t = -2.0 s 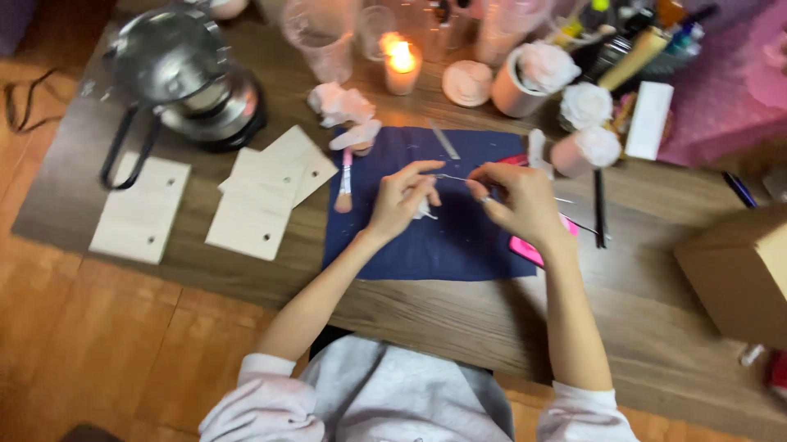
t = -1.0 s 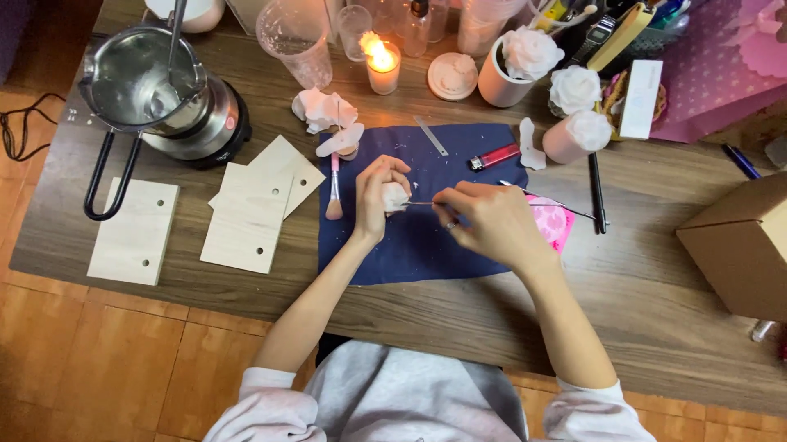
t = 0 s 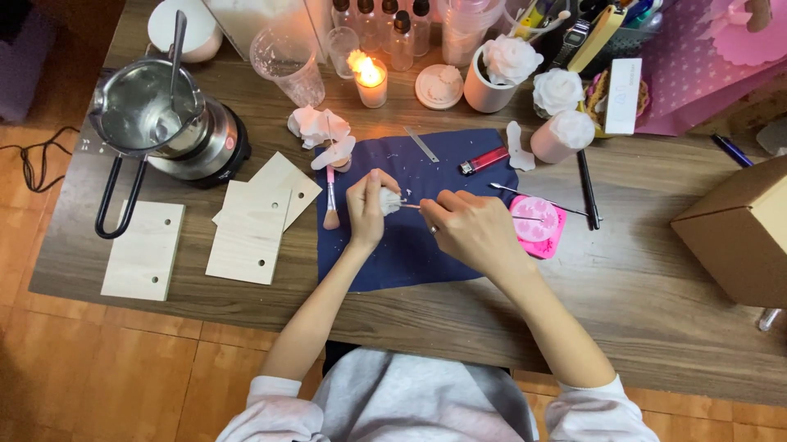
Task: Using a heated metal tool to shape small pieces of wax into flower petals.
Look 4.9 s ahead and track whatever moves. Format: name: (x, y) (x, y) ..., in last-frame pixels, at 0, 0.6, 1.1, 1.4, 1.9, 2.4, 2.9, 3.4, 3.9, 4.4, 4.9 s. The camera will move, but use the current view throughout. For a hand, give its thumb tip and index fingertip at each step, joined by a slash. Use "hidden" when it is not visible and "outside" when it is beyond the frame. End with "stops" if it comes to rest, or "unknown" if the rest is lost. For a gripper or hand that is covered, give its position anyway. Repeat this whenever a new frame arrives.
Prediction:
white wax flower: (389, 201) (386, 199) (390, 201) (387, 195) (389, 191) (390, 192) (388, 175) (391, 194) (392, 202) (388, 204) (386, 207)
left hand: (372, 170)/(399, 194) (374, 167)/(394, 183) (383, 173)/(399, 181) (378, 169)/(396, 178) (374, 165)/(395, 179) (377, 165)/(398, 181) (401, 180)/(391, 158) (386, 177)/(405, 190) (391, 179)/(408, 202) (382, 180)/(403, 203) (382, 185)/(399, 208)
right hand: (436, 208)/(437, 218) (432, 212)/(434, 217) (429, 208)/(437, 221) (430, 204)/(436, 218) (429, 198)/(435, 216) (434, 196)/(442, 214) (444, 194)/(451, 209) (435, 199)/(443, 213) (437, 198)/(443, 220) (439, 212)/(432, 220) (436, 216)/(426, 220)

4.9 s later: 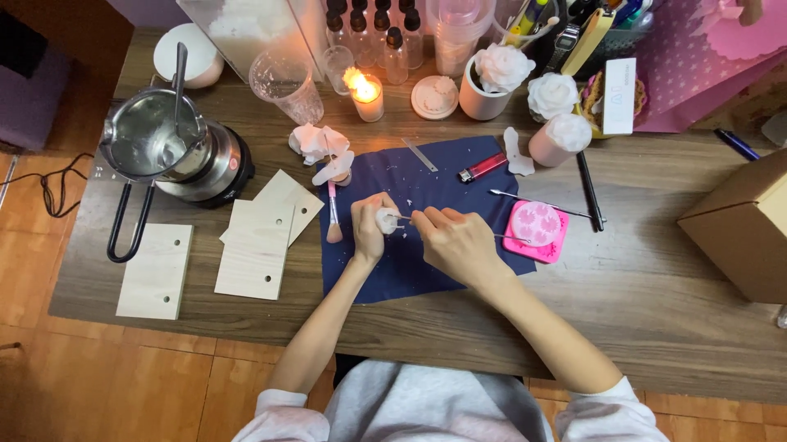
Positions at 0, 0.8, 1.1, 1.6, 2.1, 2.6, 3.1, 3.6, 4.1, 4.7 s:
white wax flower: (386, 220) (391, 223) (393, 225) (393, 225) (395, 229) (402, 222) (405, 227) (405, 226) (402, 223) (399, 220)
thin pointed metal tool: (460, 230) (462, 224) (462, 222) (459, 219) (458, 216) (474, 199) (475, 199) (476, 199) (487, 182) (473, 162)
left hand: (382, 198)/(400, 220) (392, 203)/(407, 224) (395, 203)/(407, 226) (397, 204)/(409, 229) (400, 207)/(406, 230) (404, 198)/(424, 204) (416, 197)/(423, 206) (415, 197)/(423, 207) (412, 197)/(413, 217) (409, 201)/(416, 199)
right hand: (436, 226)/(426, 231) (434, 219)/(435, 235) (426, 217)/(434, 232) (423, 221)/(430, 229) (418, 223)/(424, 229) (441, 203)/(447, 206) (435, 200)/(443, 202) (436, 200)/(444, 203) (458, 186)/(461, 180) (439, 173)/(447, 159)

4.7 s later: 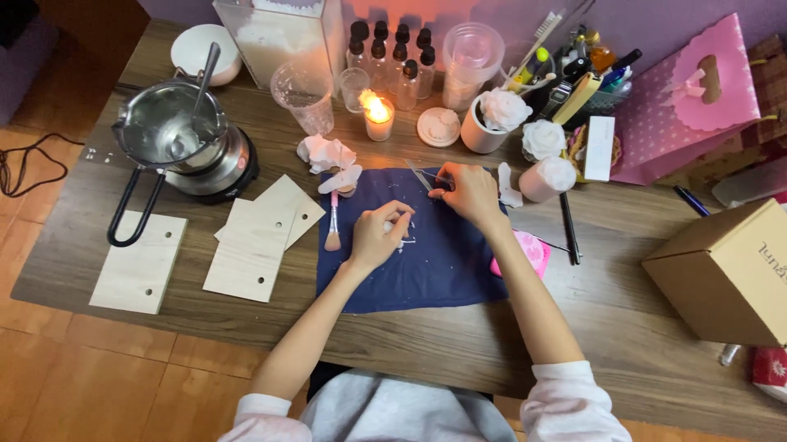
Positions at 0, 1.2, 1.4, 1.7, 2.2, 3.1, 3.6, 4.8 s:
thin pointed metal tool: (465, 188) (480, 181) (488, 185) (469, 224) (461, 237) (452, 242) (451, 242) (463, 222)
left hand: (405, 216)/(412, 215) (406, 214)/(412, 218) (392, 205)/(402, 208) (393, 201)/(402, 212) (382, 196)/(398, 223) (374, 201)/(393, 228) (381, 201)/(397, 229) (396, 208)/(403, 215)
right hand: (433, 195)/(441, 182) (440, 173)/(447, 174) (448, 162)/(454, 175) (438, 231)/(434, 226) (426, 237)/(428, 239) (429, 239)/(418, 249) (426, 238)/(416, 249) (421, 226)/(441, 228)

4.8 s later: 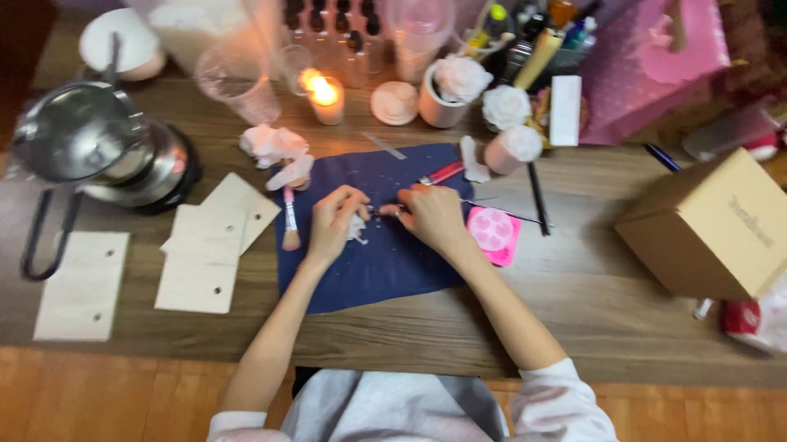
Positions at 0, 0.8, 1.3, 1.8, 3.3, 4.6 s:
white wax flower: (355, 227) (360, 204) (358, 206) (360, 208) (335, 221) (330, 221)
thin pointed metal tool: (430, 205) (534, 204) stops
metal spatula tool: (507, 214) (507, 214) (504, 206) (503, 186) (402, 237) (398, 231)
left hand: (359, 197)/(368, 203) (370, 200)/(373, 194) (351, 194)/(362, 193) (352, 194)/(363, 198) (311, 196)/(342, 215) (313, 194)/(337, 215)
right hand: (389, 213)/(410, 212) (515, 205)/(512, 196) (467, 200)/(473, 199) (518, 177)/(505, 157) (385, 240)/(372, 228) (373, 240)/(368, 242)

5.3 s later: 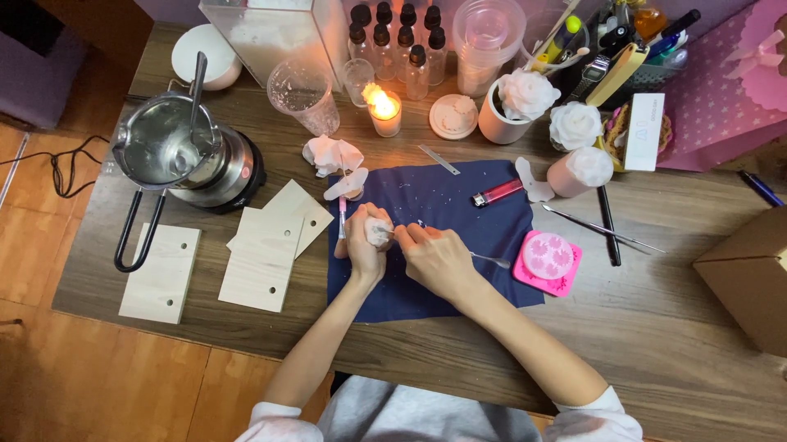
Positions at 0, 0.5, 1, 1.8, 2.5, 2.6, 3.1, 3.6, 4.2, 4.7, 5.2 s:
white wax flower: (378, 232) (372, 225) (404, 242) (416, 249) (417, 253) (417, 255) (397, 223) (411, 251) (395, 236) (385, 238) (385, 240)
metal spatula tool: (445, 247) (444, 224) (479, 207) (520, 201) (592, 75) (613, 50) (518, 164) (504, 230) (487, 247) (463, 260) (459, 262)
left hand: (366, 202)/(386, 226) (361, 194)/(379, 217) (415, 210)/(423, 227) (422, 225)/(429, 234) (429, 229)/(439, 231) (428, 226)/(439, 231) (393, 200)/(416, 209) (419, 229)/(434, 240) (398, 211)/(407, 233) (363, 212)/(390, 230) (362, 215)/(391, 232)
right hand: (419, 243)/(409, 240) (416, 225)/(407, 232) (436, 213)/(441, 220) (495, 200)/(492, 193) (572, 52)/(571, 45) (575, 17)/(590, 27) (472, 161)/(475, 147) (463, 230)/(468, 235) (453, 246)/(459, 253) (449, 257)/(424, 235) (446, 263)/(419, 237)

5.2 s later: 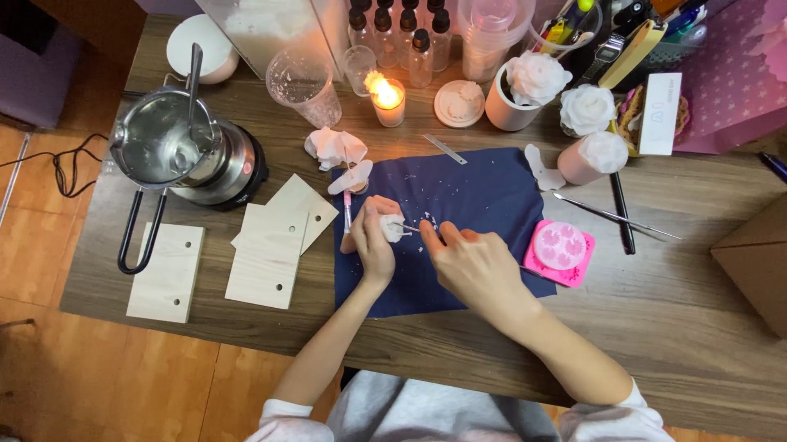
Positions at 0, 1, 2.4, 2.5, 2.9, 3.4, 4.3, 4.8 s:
metal spatula tool: (467, 248) (460, 254) (461, 244) (462, 244) (467, 232) (482, 207) (507, 206) (475, 242)
left hand: (367, 203)/(397, 219) (364, 205)/(393, 221) (375, 204)/(397, 229) (376, 203)/(398, 229) (382, 201)/(401, 229) (396, 197)/(421, 202) (421, 206)/(430, 210) (376, 193)/(407, 220)
right hand: (454, 249)/(426, 224) (445, 256)/(432, 243) (442, 242)/(433, 244) (442, 240)/(428, 238) (441, 239)/(436, 244) (445, 212)/(447, 217) (475, 211)/(482, 216) (457, 237)/(434, 220)

